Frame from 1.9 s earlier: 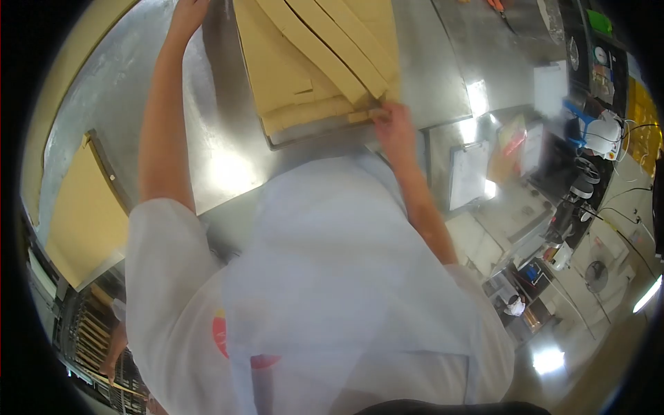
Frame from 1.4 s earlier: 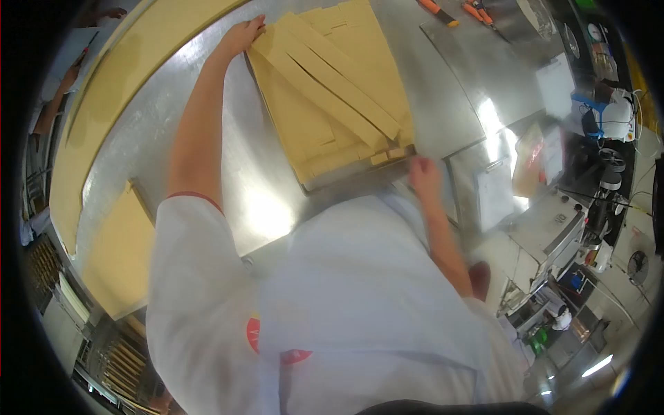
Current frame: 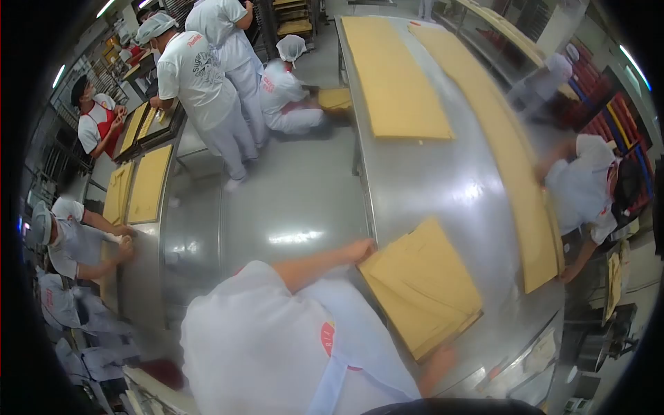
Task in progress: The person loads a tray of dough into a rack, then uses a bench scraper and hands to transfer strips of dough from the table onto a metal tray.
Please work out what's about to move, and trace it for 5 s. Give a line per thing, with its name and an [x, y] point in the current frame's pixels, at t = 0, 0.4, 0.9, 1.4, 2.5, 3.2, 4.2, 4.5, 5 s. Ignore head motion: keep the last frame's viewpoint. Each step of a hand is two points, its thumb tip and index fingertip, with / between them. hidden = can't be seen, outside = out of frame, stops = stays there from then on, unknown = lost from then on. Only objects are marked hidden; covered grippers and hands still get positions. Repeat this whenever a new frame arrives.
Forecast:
metal tray loaded with yellow dough strips: [420, 288] [422, 281] [419, 279] [408, 263] [402, 246] [405, 247] [396, 234] [393, 223] [384, 202]
left hand: [372, 240]/[375, 255] [384, 224]/[381, 249] [383, 217]/[379, 242] [371, 203]/[370, 228] [366, 188]/[375, 210] [376, 187]/[380, 210] [362, 170]/[372, 192] [359, 162]/[368, 186] [354, 134]/[364, 155]
right hand: [445, 347]/[446, 350] [436, 350]/[438, 350] [428, 340]/[428, 341] [431, 327]/[431, 329] [437, 309]/[436, 313] [452, 301]/[444, 302] [450, 273]/[446, 276] [445, 266]/[437, 265] [431, 251]/[426, 252]

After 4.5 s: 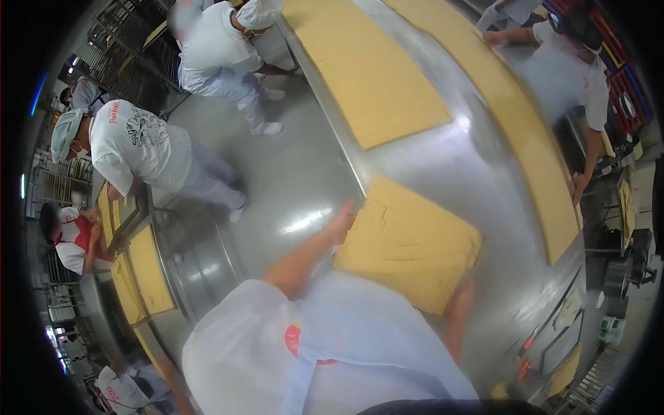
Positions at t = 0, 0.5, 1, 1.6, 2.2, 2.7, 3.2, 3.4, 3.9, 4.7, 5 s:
metal tray loaded with yellow dough strips: [409, 245] [391, 227] [338, 192] [268, 191] [243, 145] [255, 75] [306, 39] [329, 40] [329, 24] outside outside
left hand: [353, 200]/[372, 217] [337, 173]/[356, 189] [265, 179]/[288, 184] [208, 232]/[228, 221] [189, 176]/[208, 169] [201, 88]/[220, 84] [256, 37]/[273, 38] [283, 30]/[299, 33] [304, 8]/[319, 16] outside [246, 6]/[256, 7]
right hand: [471, 282]/[462, 276] [456, 277]/[450, 272] [420, 207]/[426, 210] [336, 151]/[338, 156] [308, 110]/[312, 117] [331, 53]/[329, 61] [379, 41]/[375, 48] [400, 54]/[393, 59] [374, 34]/[379, 43] outside outside

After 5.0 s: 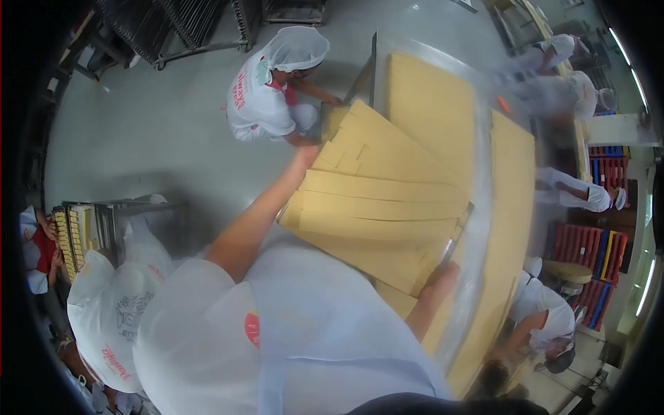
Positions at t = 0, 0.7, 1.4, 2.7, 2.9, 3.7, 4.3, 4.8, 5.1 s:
metal tray loaded with yellow dough strips: [378, 202] [324, 202] [286, 158] [295, 110] [295, 109] [299, 104] [292, 102] stops
left hand: [314, 146]/[333, 147] [232, 165]/[253, 160] [219, 113]/[243, 113] [199, 97]/[221, 95] [200, 95]/[223, 94] [203, 93]/[225, 91] [198, 98]/[221, 94] [199, 94]/[222, 91] [201, 91]/[222, 89]
right hand: [455, 264]/[447, 263] [414, 253]/[404, 256] [378, 235]/[367, 235] [393, 141]/[388, 154] [393, 141]/[388, 154] [395, 135]/[389, 141] [394, 125]/[387, 137] [392, 123]/[383, 132] [391, 125]/[382, 134]

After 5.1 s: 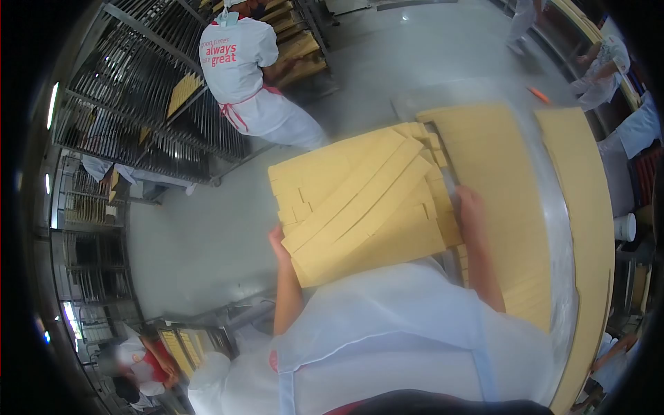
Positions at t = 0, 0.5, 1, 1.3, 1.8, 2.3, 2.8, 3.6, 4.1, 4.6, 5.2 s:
metal tray loaded with yellow dough strips: [363, 203] [350, 197] [332, 187] [336, 182] [338, 164] [323, 137] [313, 136] [322, 141] [294, 106] [279, 88] [286, 92]
left hand: [275, 224]/[293, 212] [259, 212]/[280, 201] [246, 197]/[266, 190] [248, 193]/[268, 186] [251, 172]/[267, 167] [240, 139]/[257, 133] [242, 123]/[257, 119] [247, 138]/[262, 134] [230, 115]/[243, 111] [231, 95]/[242, 94] [248, 96]/[256, 95]
right hand: [461, 186]/[456, 198] [443, 184]/[439, 191] [417, 178]/[414, 193] [424, 163]/[422, 178] [419, 142]/[417, 154] [389, 116]/[386, 125] [361, 126]/[359, 131] [385, 130]/[380, 137] [330, 68]/[327, 75] [311, 53]/[310, 59] [311, 64]/[313, 69]

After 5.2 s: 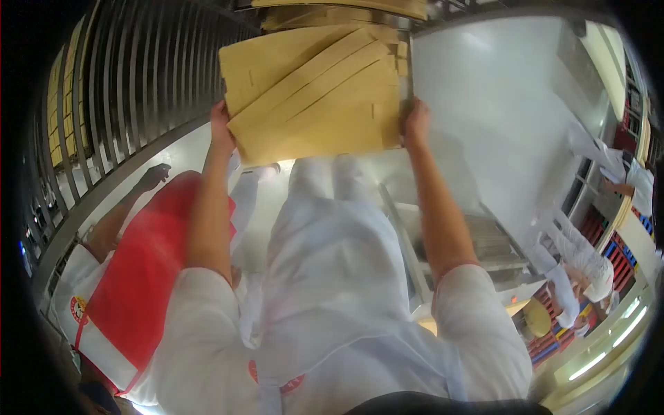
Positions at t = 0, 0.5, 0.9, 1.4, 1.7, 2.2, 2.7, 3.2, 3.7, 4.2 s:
metal tray loaded with yellow dough strips: [316, 93] [322, 67] [318, 46] [332, 43] [328, 32] [338, 21] [342, 19] [318, 25] stops
left hand: [222, 99]/[243, 92] [235, 55]/[254, 52] [231, 24]/[250, 23] [239, 78]/[268, 54] [255, 58]/[286, 35] [269, 12]/outside [277, 8]/[298, 2] [233, 223]/[247, 209] [295, 251]/[303, 235] [303, 275]/[303, 268]
right hand: [415, 99]/[406, 101] [408, 66]/[398, 72] [408, 48]/[398, 54] [409, 33]/[400, 37] [410, 38]/[403, 41] [431, 125]/[421, 127] [430, 143]/[423, 146] [420, 182]/[415, 181] [372, 302]/[374, 289] [323, 354]/[326, 348]

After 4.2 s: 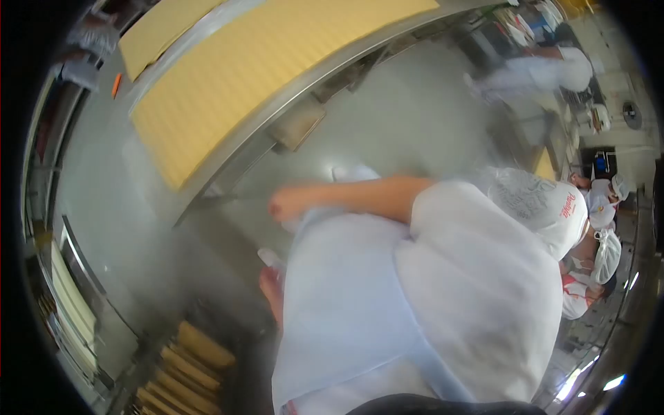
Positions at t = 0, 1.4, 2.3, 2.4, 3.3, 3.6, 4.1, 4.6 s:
left hand: [267, 270]/[269, 265] [481, 11]/[483, 9] [473, 8]/[468, 2] stops
right hand: [279, 223]/[277, 218] [490, 61]/[488, 67] [459, 29]/[456, 30] stops

